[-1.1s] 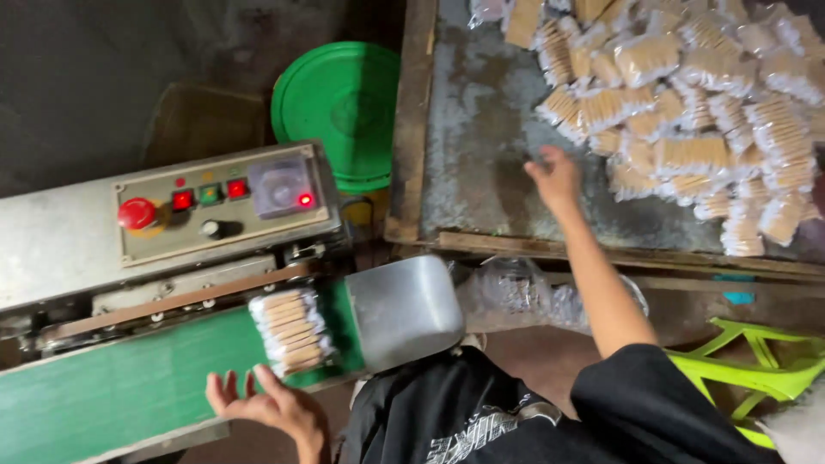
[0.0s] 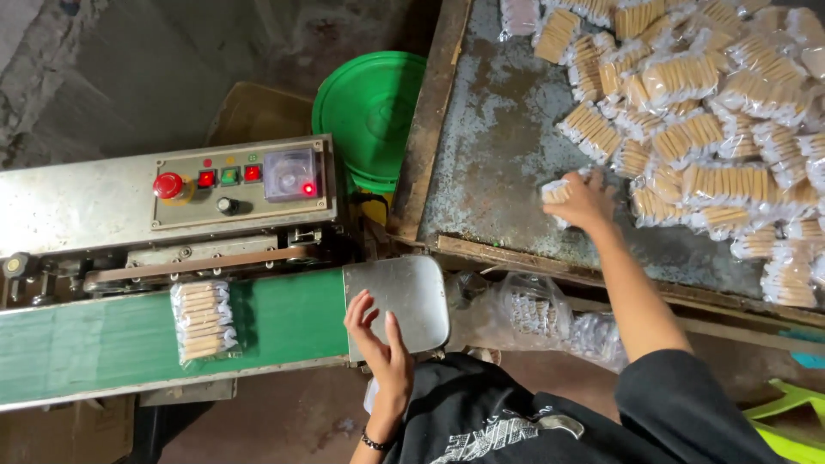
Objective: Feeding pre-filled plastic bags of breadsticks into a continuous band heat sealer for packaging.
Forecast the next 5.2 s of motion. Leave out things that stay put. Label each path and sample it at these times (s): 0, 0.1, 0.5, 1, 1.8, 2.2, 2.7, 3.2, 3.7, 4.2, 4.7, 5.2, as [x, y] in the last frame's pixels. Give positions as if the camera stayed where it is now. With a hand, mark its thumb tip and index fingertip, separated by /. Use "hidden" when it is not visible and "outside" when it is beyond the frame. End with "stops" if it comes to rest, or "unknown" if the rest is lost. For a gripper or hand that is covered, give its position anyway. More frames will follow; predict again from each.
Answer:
clear bag of breadsticks: [567, 198] [550, 208] [444, 274] [361, 338] [268, 311] [198, 304] [194, 276] stops
clear bag of breadsticks: [589, 131] [589, 131] [589, 131] [589, 131] [589, 131] [589, 131] [589, 131] [551, 154] [511, 206] [422, 289] [347, 315] [304, 305]
left hand: [387, 316]/[368, 297] [406, 310]/[396, 288] [481, 283]/[468, 263] [367, 277]/[368, 262] [319, 268]/[325, 271] [285, 271]/[291, 270] [212, 330]/[193, 319] [283, 348]/[280, 332] [436, 255]/[428, 241] [406, 250]/[419, 257] [311, 294]/[305, 278] [312, 305]/[302, 285]
right hand: [546, 209]/[562, 185] [533, 215]/[553, 187] [482, 242]/[463, 242] [413, 267]/[410, 277] [361, 246]/[366, 253] [339, 242]/[344, 255] [521, 154]/[531, 142] [540, 139]/[559, 145] [503, 179]/[519, 181] [434, 259]/[435, 256] [364, 270]/[369, 276] [333, 255]/[339, 259]

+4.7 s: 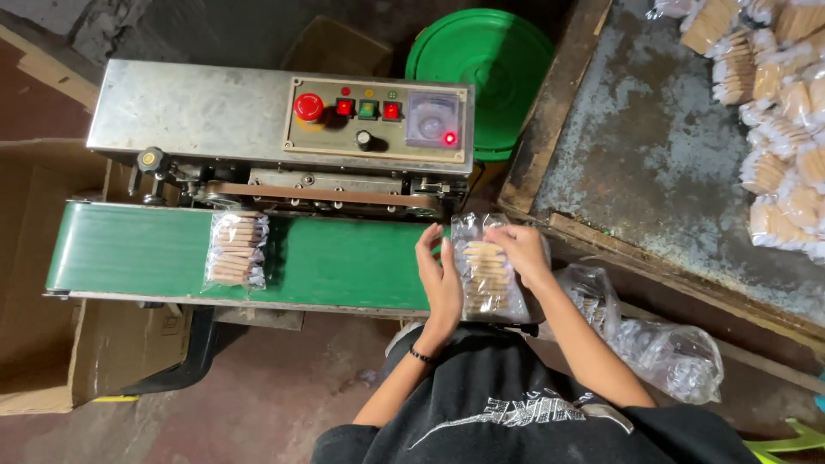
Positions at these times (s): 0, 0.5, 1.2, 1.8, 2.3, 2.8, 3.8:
clear bag of breadsticks: [486, 271] [438, 253] [437, 260] stops
clear bag of breadsticks: outside outside outside outside outside [705, 247] [474, 253]
left hand: [446, 243]/[437, 226] [433, 254]/[425, 233] [493, 278]/[501, 267] unknown
right hand: [484, 230]/[486, 238] [445, 209]/[448, 215] [543, 223]/[535, 226] outside outside [739, 259]/[730, 251] [484, 213]/[488, 212]

